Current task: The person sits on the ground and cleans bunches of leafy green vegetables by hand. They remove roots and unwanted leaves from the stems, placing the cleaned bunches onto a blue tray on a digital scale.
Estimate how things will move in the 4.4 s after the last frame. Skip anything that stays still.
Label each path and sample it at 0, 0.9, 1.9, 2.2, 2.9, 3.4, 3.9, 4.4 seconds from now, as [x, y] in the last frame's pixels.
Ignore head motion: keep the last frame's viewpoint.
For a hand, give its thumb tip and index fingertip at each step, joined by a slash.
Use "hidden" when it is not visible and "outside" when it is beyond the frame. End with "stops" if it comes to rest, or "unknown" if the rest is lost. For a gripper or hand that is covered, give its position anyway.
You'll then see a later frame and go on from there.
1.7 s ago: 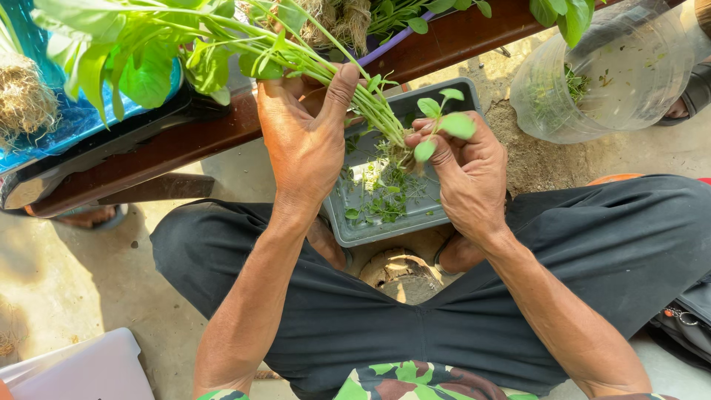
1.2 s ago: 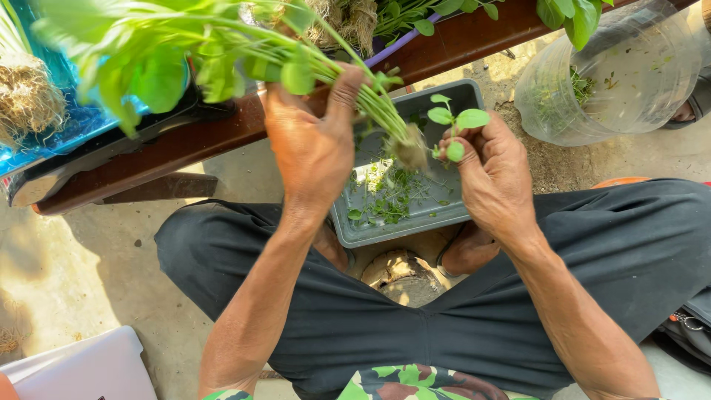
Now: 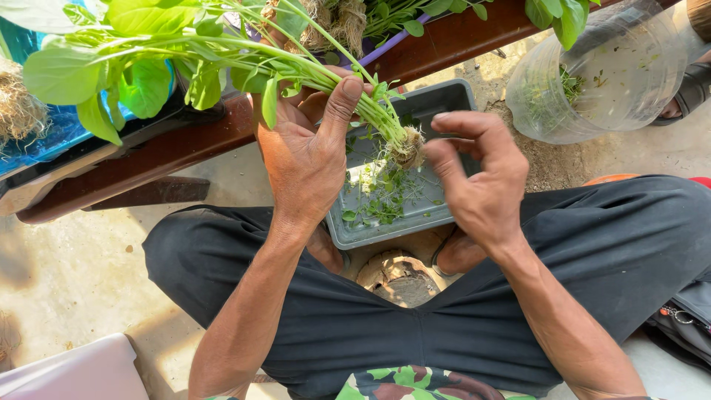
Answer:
bunch of leafy greens with roots: [217, 58] [221, 55] [269, 69] [266, 67] [264, 64] [277, 66] [292, 65] [279, 66]
left hand: [354, 86]/[338, 72] [355, 87]/[334, 68] [387, 126]/[374, 58] [393, 132]/[400, 96] [398, 133]/[372, 45] [379, 138]/[360, 36] [411, 137]/[396, 72] [387, 112]/[401, 101]
right hand: [428, 146]/[440, 117] [428, 137]/[431, 130] [416, 156]/[429, 129] [425, 152]/[427, 139] [421, 160]/[424, 146] [431, 156]/[439, 148] [423, 163]/[428, 155] [426, 152]/[426, 126]

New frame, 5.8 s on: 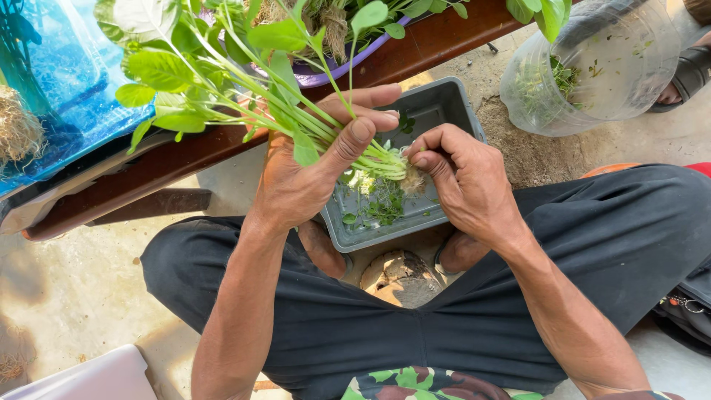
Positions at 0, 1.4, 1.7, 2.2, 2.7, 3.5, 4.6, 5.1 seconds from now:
bunch of leafy greens with roots: [267, 89] [262, 73] [279, 63] [267, 73] [275, 71] [204, 77] [198, 93] [216, 99]
left hand: [368, 128]/[391, 121] [400, 139]/[379, 100] [400, 135]/[377, 101] [375, 113]/[368, 102] [382, 115]/[380, 113] [297, 73]/[298, 67] [291, 78]/[301, 75] [318, 92]/[326, 86]
right hand: [417, 151]/[417, 149] [404, 160]/[413, 149] [410, 157]/[414, 150] [414, 154]/[420, 147] [400, 159]/[394, 131] [421, 176]/[402, 164] [397, 166]/[400, 151] [395, 157]/[406, 153]

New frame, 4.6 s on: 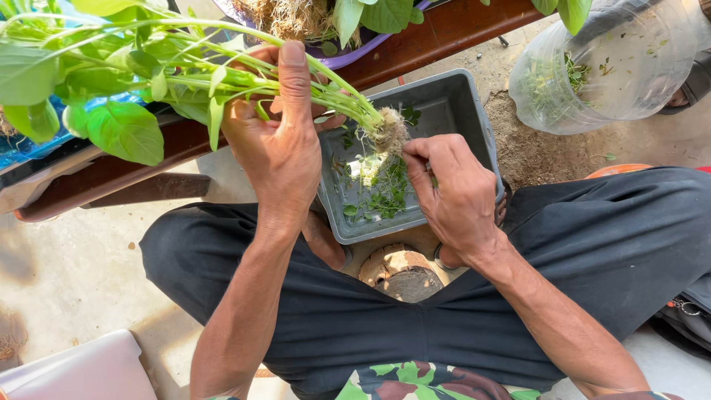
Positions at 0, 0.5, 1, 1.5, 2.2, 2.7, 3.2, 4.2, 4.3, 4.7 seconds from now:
bunch of leafy greens with roots: [200, 76] [219, 82] [206, 82] [210, 75] [242, 66] [253, 62] [265, 60] [240, 53] [245, 52] [301, 59]
left hand: [298, 62]/[309, 60] [326, 77]/[334, 71] [322, 73]/[332, 69] [332, 76]/[339, 71] [397, 104]/[374, 62] [405, 117]/[382, 60] [405, 129]/[387, 59] [373, 106]/[354, 34] [375, 110]/[361, 39] [403, 142]/[396, 88]
right hand: [405, 157]/[409, 142] [403, 148]/[415, 144] [402, 151]/[401, 134] [421, 135]/[428, 125] [422, 139]/[434, 129] [416, 145]/[426, 134] [424, 133]/[431, 119] [453, 115]/[458, 104] [448, 120]/[450, 99] [423, 138]/[432, 124]

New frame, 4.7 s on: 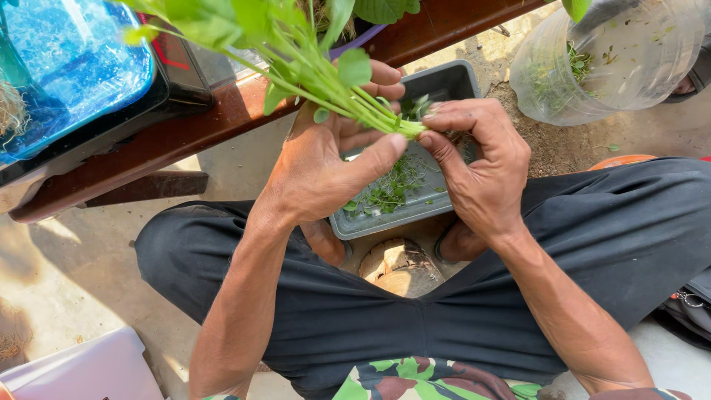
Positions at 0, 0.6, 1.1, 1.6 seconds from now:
bunch of leafy greens with roots: [294, 58] [274, 112] [257, 136] [255, 136]
left hand: [398, 140]/[391, 86] [389, 155]/[379, 147] [382, 151]/[372, 147] [382, 155]/[367, 152]
right hand: [420, 136]/[429, 122] [419, 140]/[419, 117] [455, 108]/[443, 113] [444, 114]/[446, 114]

